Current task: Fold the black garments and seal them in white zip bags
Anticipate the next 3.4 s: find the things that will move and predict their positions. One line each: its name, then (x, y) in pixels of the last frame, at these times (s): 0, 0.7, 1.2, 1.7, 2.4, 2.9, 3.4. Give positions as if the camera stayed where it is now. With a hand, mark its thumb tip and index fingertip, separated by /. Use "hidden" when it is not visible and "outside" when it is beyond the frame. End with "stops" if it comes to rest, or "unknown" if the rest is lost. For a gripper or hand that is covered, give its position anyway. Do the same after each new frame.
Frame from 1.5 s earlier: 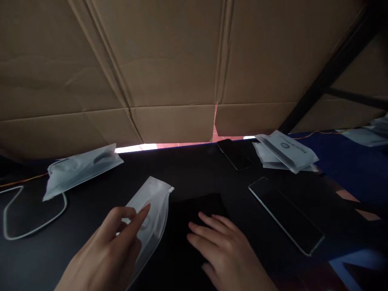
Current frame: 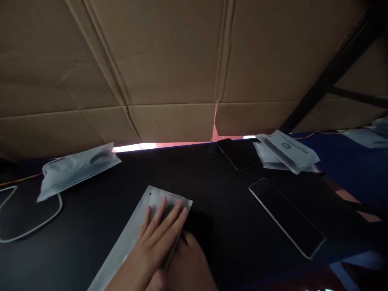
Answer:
black garment: (195, 234) hidden hidden hidden hidden hidden (157, 241)
translucent white zip bag: (144, 242) (174, 246) (171, 246) (177, 253) (181, 251) (193, 261) (155, 239)
left hand: (174, 271)/(182, 214) (174, 289)/(186, 219) (174, 254)/(184, 214) (181, 215)/(189, 195) (194, 207)/(195, 222) (198, 217)/(203, 231) (163, 198)/(158, 176)

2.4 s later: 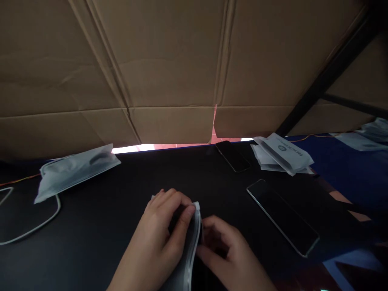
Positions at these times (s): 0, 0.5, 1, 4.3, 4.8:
black garment: hidden hidden (158, 241) (177, 244) (184, 252)
translucent white zip bag: (182, 251) (193, 259) (156, 238) (169, 245) (173, 258)
left hand: (195, 207)/(195, 221) (199, 217)/(203, 231) (164, 199)/(159, 177) outside/(188, 273) unknown
right hand: (194, 250)/(190, 235) (206, 219)/(206, 236) (187, 271)/outside outside (217, 270)/(199, 259)

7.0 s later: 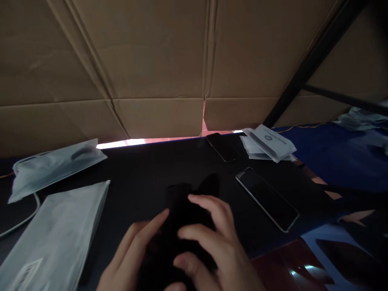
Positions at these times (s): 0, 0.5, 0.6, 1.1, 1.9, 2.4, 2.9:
black garment: (185, 230) (179, 230) (181, 231) (183, 231) (174, 228) (175, 232) (178, 227)
right hand: (185, 240)/(182, 237) (247, 216)/(245, 196) (228, 224)/(223, 207) (243, 218)/(234, 200) (195, 225)/(190, 198) (189, 203)/(183, 183) (196, 211)/(192, 187)

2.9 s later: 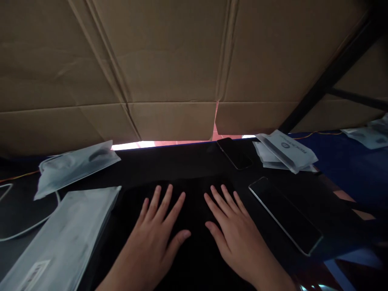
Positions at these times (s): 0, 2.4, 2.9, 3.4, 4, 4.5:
black garment: (188, 236) (190, 250) (196, 245) (203, 240) (205, 238) (182, 239)
left hand: (183, 229)/(184, 195) outside/(192, 237) unknown
right hand: (207, 222)/(203, 195) (232, 257)/(212, 245) unknown

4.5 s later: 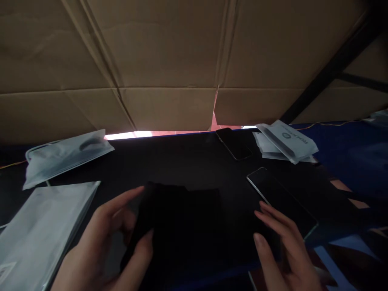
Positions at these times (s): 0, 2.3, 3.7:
black garment: (179, 228) (201, 225) (185, 226)
translucent white zip bag: (45, 234) (143, 222) (167, 230)
left hand: (157, 225)/(144, 192) (143, 228)/(148, 222) (163, 260)/(170, 210)
right hand: (258, 235)/(254, 215) (203, 253)/(194, 232) (156, 274)/(156, 263)

